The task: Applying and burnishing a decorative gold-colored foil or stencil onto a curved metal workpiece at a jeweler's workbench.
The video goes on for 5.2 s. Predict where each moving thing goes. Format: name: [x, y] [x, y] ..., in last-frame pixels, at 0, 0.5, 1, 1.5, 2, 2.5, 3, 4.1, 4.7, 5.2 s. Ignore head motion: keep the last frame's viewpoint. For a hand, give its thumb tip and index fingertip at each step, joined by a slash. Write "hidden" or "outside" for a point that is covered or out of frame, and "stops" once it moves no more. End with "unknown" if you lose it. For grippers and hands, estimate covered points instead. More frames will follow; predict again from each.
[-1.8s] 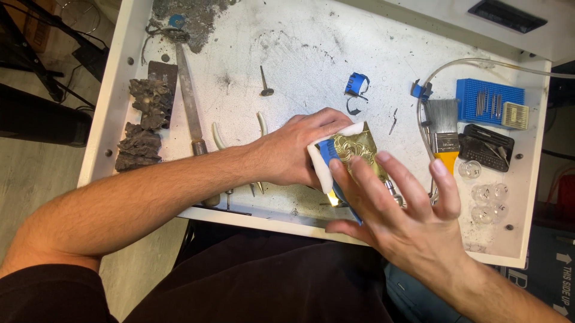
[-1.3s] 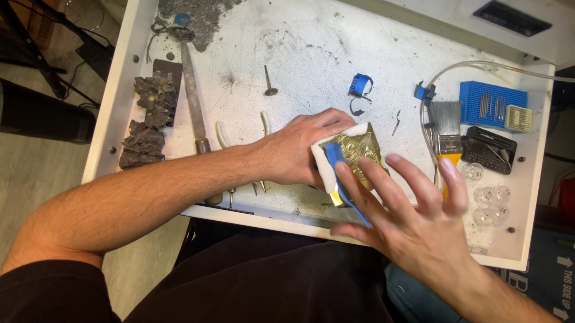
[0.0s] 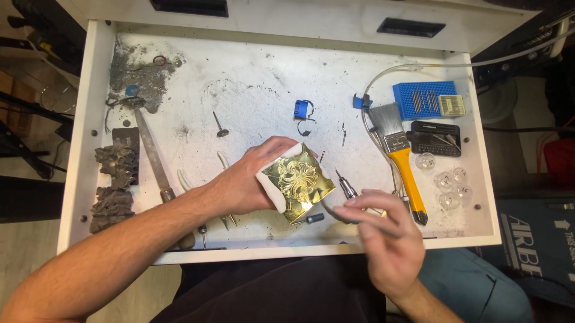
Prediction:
engraved brass plate on ball vise: [297, 182] [302, 182] [302, 182] [302, 182] [305, 182] [303, 183] [301, 185] [298, 194] stops
long blue sandpaper strip: [358, 218] [345, 205] [354, 226] [317, 260] [374, 167] [333, 161] stops
left hand: [294, 213]/[305, 155] [289, 230]/[303, 143] [327, 263]/[326, 251] [309, 265]/[318, 251] [291, 211]/[327, 154] [304, 206]/[324, 166] [309, 208]/[320, 169] [309, 217]/[317, 175] [309, 218]/[312, 170] [308, 214]/[311, 169]
right hand: [365, 223]/[344, 210] [369, 206]/[346, 209] [370, 219]/[365, 185] [325, 263]/[324, 250] [353, 200]/[396, 161] [354, 200]/[365, 176] [352, 201]/[360, 179] [349, 200]/[352, 186] stops

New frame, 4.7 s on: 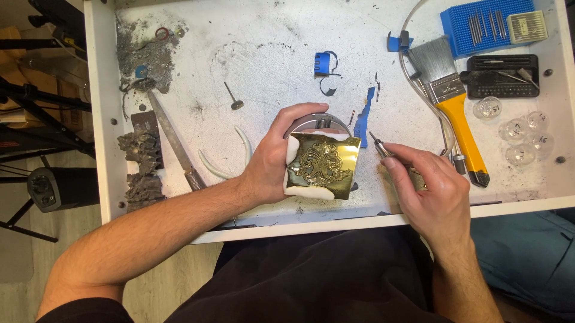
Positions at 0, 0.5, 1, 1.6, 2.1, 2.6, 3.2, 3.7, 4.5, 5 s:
left hand: [338, 187]/[337, 132] [337, 184]/[336, 131] [337, 178]/[334, 128] [336, 195]/[337, 134] [335, 197]/[338, 139] [336, 184]/[337, 145] [338, 195]/[337, 143] [337, 185]/[336, 131] [335, 184]/[334, 139] [335, 177]/[330, 133]
right hand: [387, 163]/[389, 149] [389, 163]/[388, 150] [387, 162]/[387, 151] [387, 160]/[387, 150] [387, 160]/[387, 150] [388, 160]/[386, 150] [388, 160]/[386, 150] [388, 160]/[386, 150] [367, 152]/[365, 133] [399, 142]/[401, 148]

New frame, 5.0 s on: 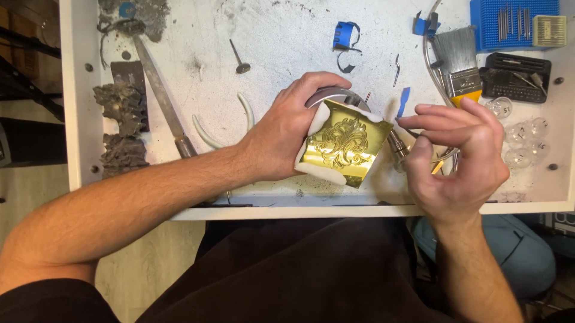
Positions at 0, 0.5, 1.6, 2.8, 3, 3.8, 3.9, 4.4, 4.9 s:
long blue sandpaper strip: [402, 105] [375, 130] [376, 165] [384, 174] [377, 170] [371, 167] [382, 172] [372, 166] [377, 167]
right hand: [429, 132]/[433, 139] [365, 138]/[378, 137] [405, 175]/[369, 165] [410, 199]/[367, 171] [413, 193]/[360, 165] [395, 191]/[353, 161] [409, 197]/[365, 168] [405, 190]/[352, 162] [408, 193]/[355, 164]

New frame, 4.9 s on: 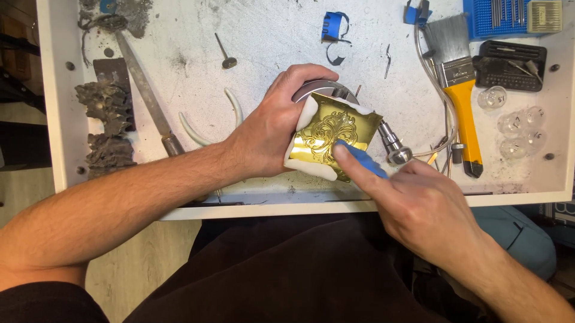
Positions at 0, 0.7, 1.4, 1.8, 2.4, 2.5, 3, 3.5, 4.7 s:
right hand: [399, 185]/[344, 157] [405, 187]/[351, 160] [410, 185]/[354, 162] [395, 175]/[337, 151] [400, 181]/[345, 154] [411, 191]/[356, 163] [400, 188]/[347, 158] [394, 170]/[342, 150] [392, 180]/[339, 154]

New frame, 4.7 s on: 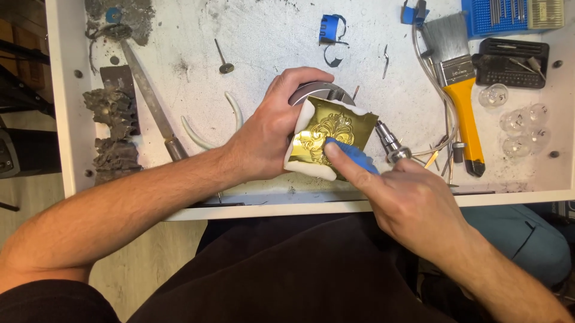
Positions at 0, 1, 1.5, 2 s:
long blue sandpaper strip: [354, 156] [387, 196] [329, 218] [320, 203]
left hand: [338, 146]/[338, 106] [271, 162]/[279, 48] [332, 208]/[302, 213] [332, 206]/[298, 217]
right hand: [392, 179]/[337, 154] [356, 221]/[368, 236] [334, 238]/[317, 230] [347, 222]/[337, 207]

